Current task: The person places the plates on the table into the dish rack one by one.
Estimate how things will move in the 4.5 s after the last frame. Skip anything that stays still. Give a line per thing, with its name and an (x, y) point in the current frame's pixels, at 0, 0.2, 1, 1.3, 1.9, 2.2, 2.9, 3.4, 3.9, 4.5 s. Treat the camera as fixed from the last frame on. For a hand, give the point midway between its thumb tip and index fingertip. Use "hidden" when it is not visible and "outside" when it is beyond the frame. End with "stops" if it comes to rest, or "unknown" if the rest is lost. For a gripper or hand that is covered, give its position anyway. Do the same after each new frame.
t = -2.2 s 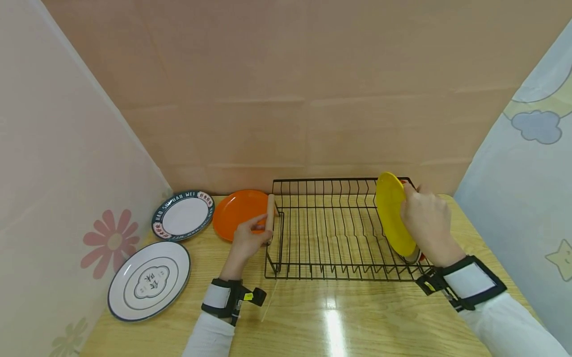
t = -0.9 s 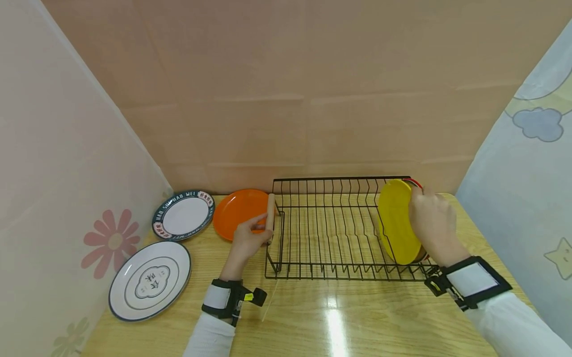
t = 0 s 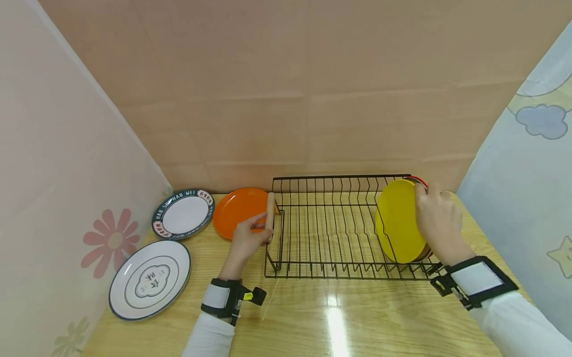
right hand: (431, 190) (432, 192) (432, 192) (432, 192) (435, 196) (445, 204) (464, 221) (456, 228) (451, 231) (449, 230)

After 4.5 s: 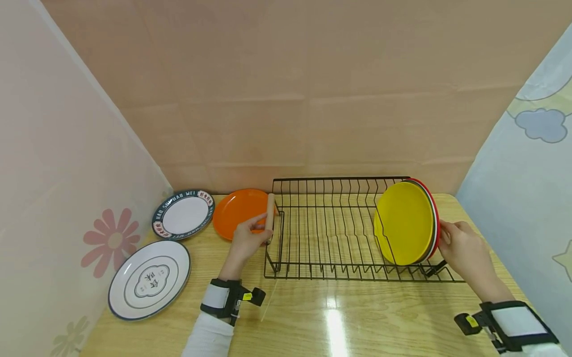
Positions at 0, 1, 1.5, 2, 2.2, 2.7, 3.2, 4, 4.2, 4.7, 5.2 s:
left hand: (273, 223) (240, 228) (224, 232) (218, 234) (218, 234) (225, 231) (222, 233) (219, 232) (217, 233) (213, 236) (208, 237)

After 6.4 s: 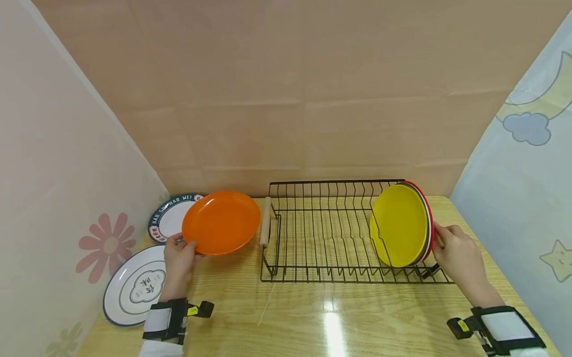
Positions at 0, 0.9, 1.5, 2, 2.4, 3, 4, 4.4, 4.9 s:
orange plate: (222, 223) (225, 220) (238, 219) (254, 219) (264, 220) (273, 222) (287, 222) (298, 226) (310, 230)
left hand: (188, 239) (189, 234) (204, 231) (220, 230) (230, 229) (238, 229) (253, 229) (263, 231) (274, 232)
right hand: (442, 235) (442, 235) (442, 235) (444, 238) (449, 236) (451, 225) (393, 222) (370, 223) (361, 223)

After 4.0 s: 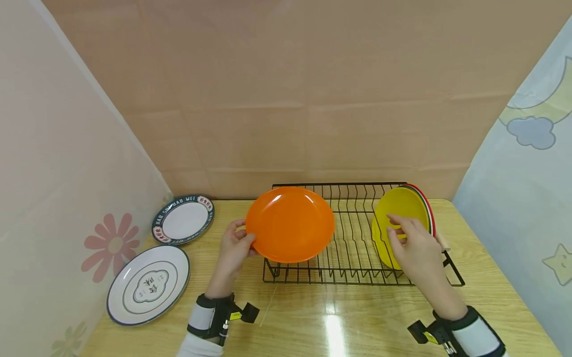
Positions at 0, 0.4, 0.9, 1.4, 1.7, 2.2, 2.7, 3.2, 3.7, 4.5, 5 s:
orange plate: (290, 224) (300, 228) (312, 232) (317, 234) (318, 234) (319, 232) (320, 232) (324, 227) (336, 225) (354, 210) (364, 207)
left hand: (255, 231) (265, 232) (276, 234) (282, 235) (283, 235) (284, 236) (284, 235) (276, 232) (261, 227) (267, 226) (269, 227)
right hand: (395, 224) (372, 225) (363, 226) (360, 227) (359, 228) (360, 227) (363, 224) (368, 221) (380, 216) (396, 196) (405, 190)

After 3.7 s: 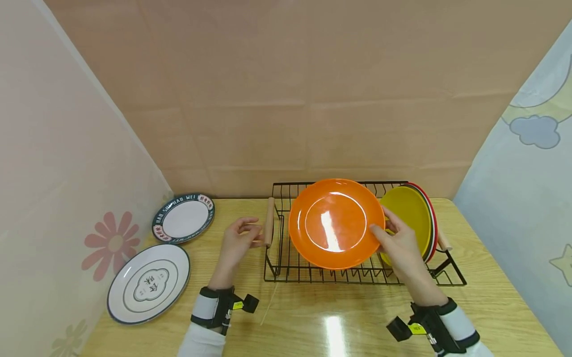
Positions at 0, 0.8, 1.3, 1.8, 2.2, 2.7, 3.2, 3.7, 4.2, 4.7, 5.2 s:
orange plate: (337, 224) (355, 209) (366, 206) (377, 203) (385, 204) (391, 208) (397, 214) (398, 218) (396, 222) stops
right hand: (382, 215) (398, 195) (407, 189) (415, 184) (420, 183) (422, 185) (423, 188) (425, 192) (421, 194) (420, 197) (420, 198)

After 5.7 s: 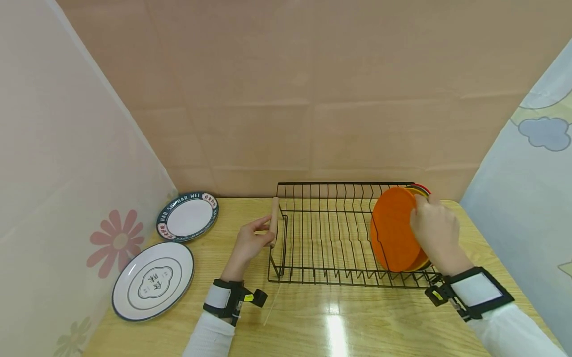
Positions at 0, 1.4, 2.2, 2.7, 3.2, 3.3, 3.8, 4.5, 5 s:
right hand: (426, 203) (423, 204) (443, 212) (454, 227) (459, 238) (458, 239) (456, 248) stops

